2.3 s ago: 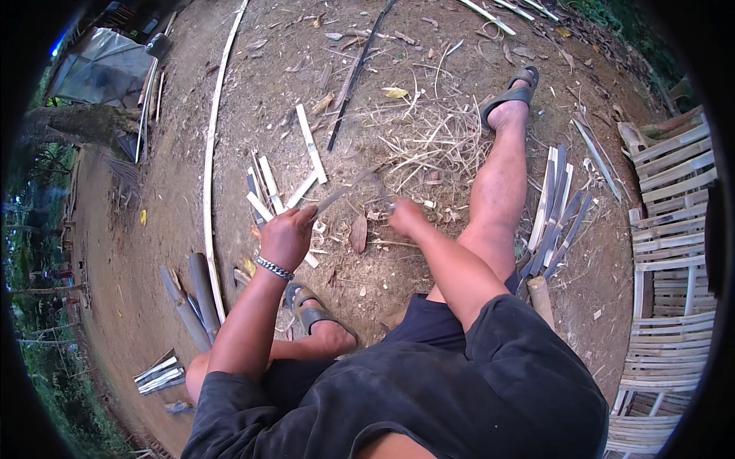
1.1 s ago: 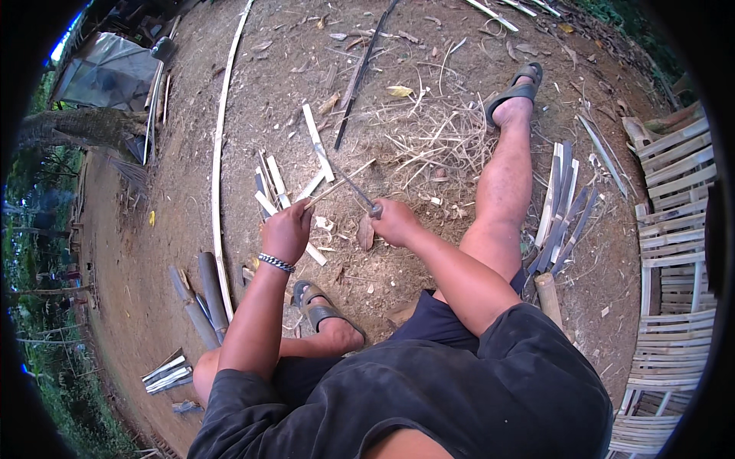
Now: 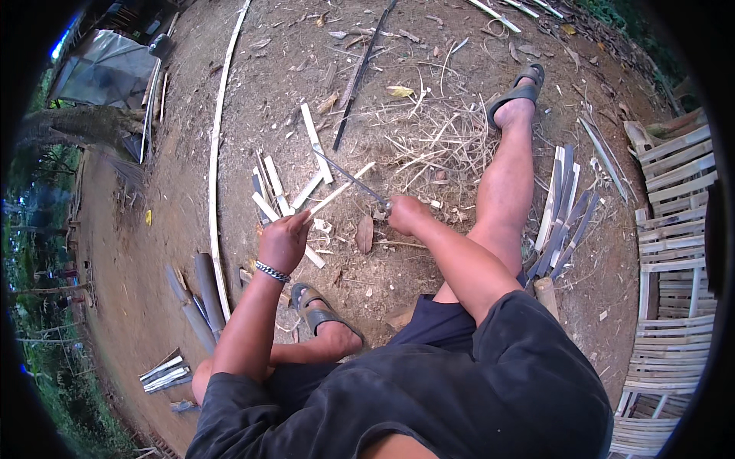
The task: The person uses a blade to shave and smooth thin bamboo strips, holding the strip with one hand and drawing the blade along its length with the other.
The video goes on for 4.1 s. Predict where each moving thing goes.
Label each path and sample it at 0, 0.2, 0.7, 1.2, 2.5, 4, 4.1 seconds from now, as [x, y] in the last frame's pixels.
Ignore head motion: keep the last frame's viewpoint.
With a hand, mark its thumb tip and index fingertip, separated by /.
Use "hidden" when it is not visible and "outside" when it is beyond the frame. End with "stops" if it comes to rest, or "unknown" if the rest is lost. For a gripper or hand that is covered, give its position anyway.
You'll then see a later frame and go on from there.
long knife with wooden handle: [358, 184] [365, 200] [385, 178] [379, 199] [373, 178] [434, 156] [436, 156]
bamboo strip with dark outer skin: [335, 193] [335, 192] [333, 192] [319, 192] [338, 197] [333, 186] [337, 187]
left hand: [307, 222]/[306, 214] [307, 220]/[306, 209] [303, 218]/[302, 211] [294, 212]/[293, 224] [311, 213]/[308, 222] [265, 198]/[271, 202] [273, 199]/[279, 203]
right hand: [396, 217]/[390, 209] [392, 223]/[386, 215] [411, 213]/[411, 210] [386, 225]/[387, 217] [395, 218]/[395, 215] [413, 178]/[415, 184] [415, 178]/[416, 184]

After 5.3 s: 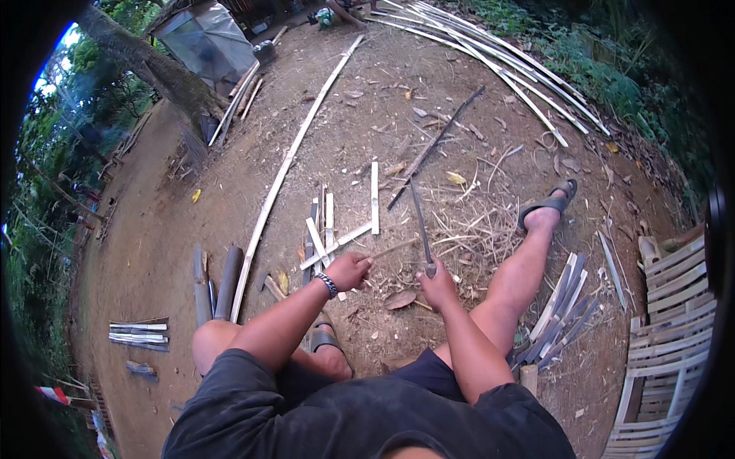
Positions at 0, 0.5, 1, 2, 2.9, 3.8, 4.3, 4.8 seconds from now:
long knife with wooden handle: [424, 238] [412, 265] [375, 248] [371, 254] [422, 255] [395, 251] [391, 261] [422, 258]
bamboo strip with dark outer skin: [384, 251] [377, 252] [376, 259] [370, 261] [377, 253] stops
left hand: [370, 266]/[369, 265] [351, 265]/[341, 270] [357, 269]/[346, 273] [352, 269]/[341, 273] [349, 265]/[341, 271] stops
right hand: [418, 274]/[430, 261] [409, 285]/[411, 278] [405, 285]/[402, 278] [412, 289]/[407, 280] [436, 287]/[437, 281] [417, 285]/[413, 281] [422, 287]/[418, 280] [429, 292]/[430, 287]

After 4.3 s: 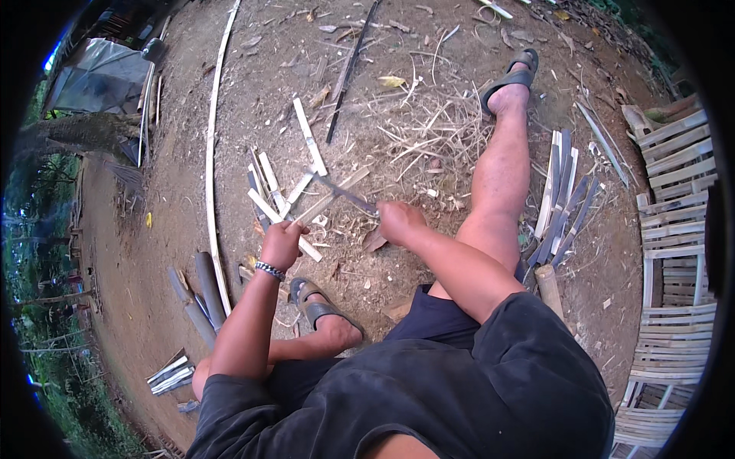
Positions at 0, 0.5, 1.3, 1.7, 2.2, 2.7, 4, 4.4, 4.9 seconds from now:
long knife with wooden handle: [351, 199] [385, 183] [380, 182] [354, 203] [332, 205] [384, 183] [367, 187] [383, 187] [381, 183]
left hand: [299, 222]/[305, 233] [301, 224]/[302, 233] [310, 227]/[303, 239] [304, 223]/[310, 242] [305, 223]/[308, 240] [295, 224]/[298, 236] [297, 221]/[300, 229] [294, 222]/[299, 228] [298, 229]/[289, 217]
right hand: [397, 215]/[390, 208] [407, 218]/[406, 210] [406, 217]/[407, 211] [387, 230]/[381, 222] [387, 224]/[381, 219] [408, 216]/[408, 208] [398, 221]/[396, 214] [408, 219]/[411, 215] [396, 216]/[400, 215]

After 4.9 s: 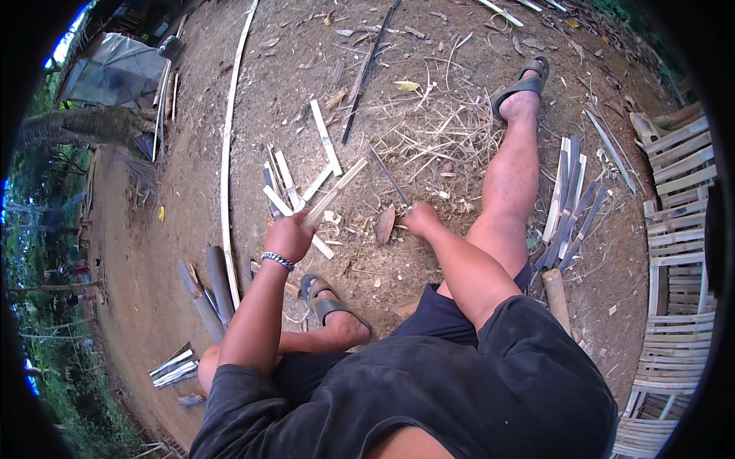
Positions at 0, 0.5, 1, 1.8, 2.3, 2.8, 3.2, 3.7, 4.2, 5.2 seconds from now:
long knife with wooden handle: [394, 185] [371, 185] [349, 200] [375, 185] [381, 193] [337, 215] [353, 208] [391, 189] [391, 193] hidden
bamboo strip with dark outer skin: [331, 195] [343, 204] [344, 203] [341, 200] [338, 199] [341, 210] [342, 208] [339, 209] [364, 187] [557, 205]
left hand: [312, 225]/[303, 213] [332, 235]/[325, 224] [326, 233]/[322, 231] [320, 230]/[317, 227] [315, 228]/[313, 227] [316, 232]/[314, 246] [315, 230]/[312, 245] [309, 230]/[311, 241] [301, 224]/[330, 227] [499, 253]/[501, 222]
right hand: [408, 217]/[411, 216] [393, 221]/[394, 217] [390, 228]/[384, 223] [407, 214]/[401, 210] [419, 213]/[415, 204] [380, 237]/[377, 234] [388, 228]/[385, 224] [421, 219]/[419, 212] [404, 226]/[409, 224] [402, 232]/[402, 231]

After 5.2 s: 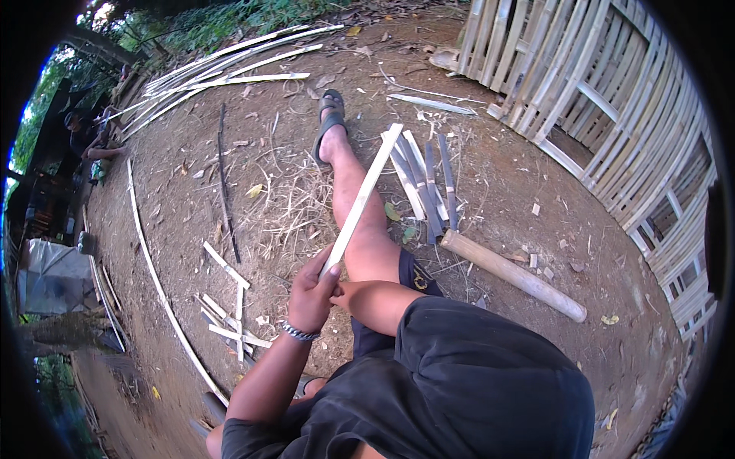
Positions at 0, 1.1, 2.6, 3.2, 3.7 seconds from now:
long knife with wooden handle: hidden [284, 281] [270, 251] [260, 271] [289, 216]
pale flat bamboo strip: [226, 265] [226, 265] [246, 267] [249, 297] [247, 280]
left hand: [340, 265]/[335, 243] [245, 339]/[246, 342] [297, 289]/[298, 290] [194, 306]/[200, 303] [235, 298]/[237, 303]
right hand: [315, 298]/[316, 297] [306, 304]/[306, 297] [283, 286]/[285, 271] [295, 294]/[287, 281] [301, 246]/[305, 239]

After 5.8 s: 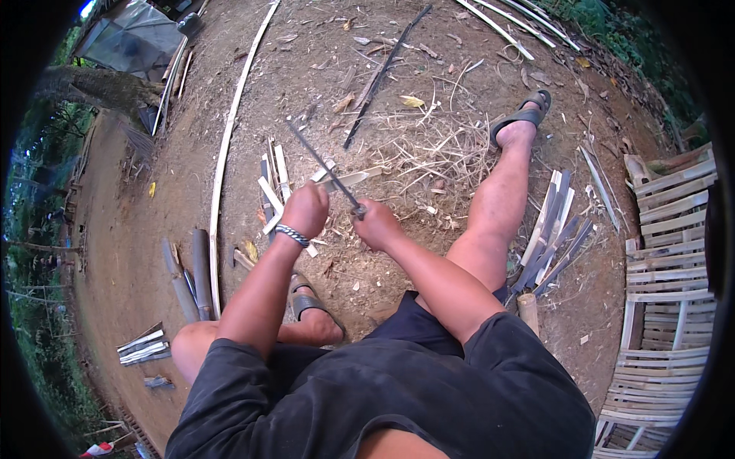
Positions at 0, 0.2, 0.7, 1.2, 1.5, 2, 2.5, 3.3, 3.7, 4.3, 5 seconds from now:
long knife with wooden handle: [330, 174] [330, 174] [347, 173] [341, 177] [339, 177] [332, 178] [337, 173] [383, 189] [381, 199] [384, 192] [387, 188]
left hand: [324, 187]/[315, 196] [325, 190]/[315, 199] [345, 187]/[336, 197] [340, 188]/[329, 195] [337, 187]/[328, 195] [334, 182]/[327, 195] [337, 181]/[327, 190] [330, 178]/[321, 188] [331, 180]/[322, 188] [324, 203]/[318, 197] [309, 190]/[305, 207]
right hand: [351, 220]/[355, 213] [356, 221]/[358, 213] [372, 223]/[376, 218] [374, 220]/[374, 213] [375, 222]/[375, 214] [377, 220]/[378, 214] [381, 219]/[379, 211] [395, 229]/[397, 223] [401, 232]/[405, 230] [388, 224]/[388, 217] [393, 226]/[395, 224]

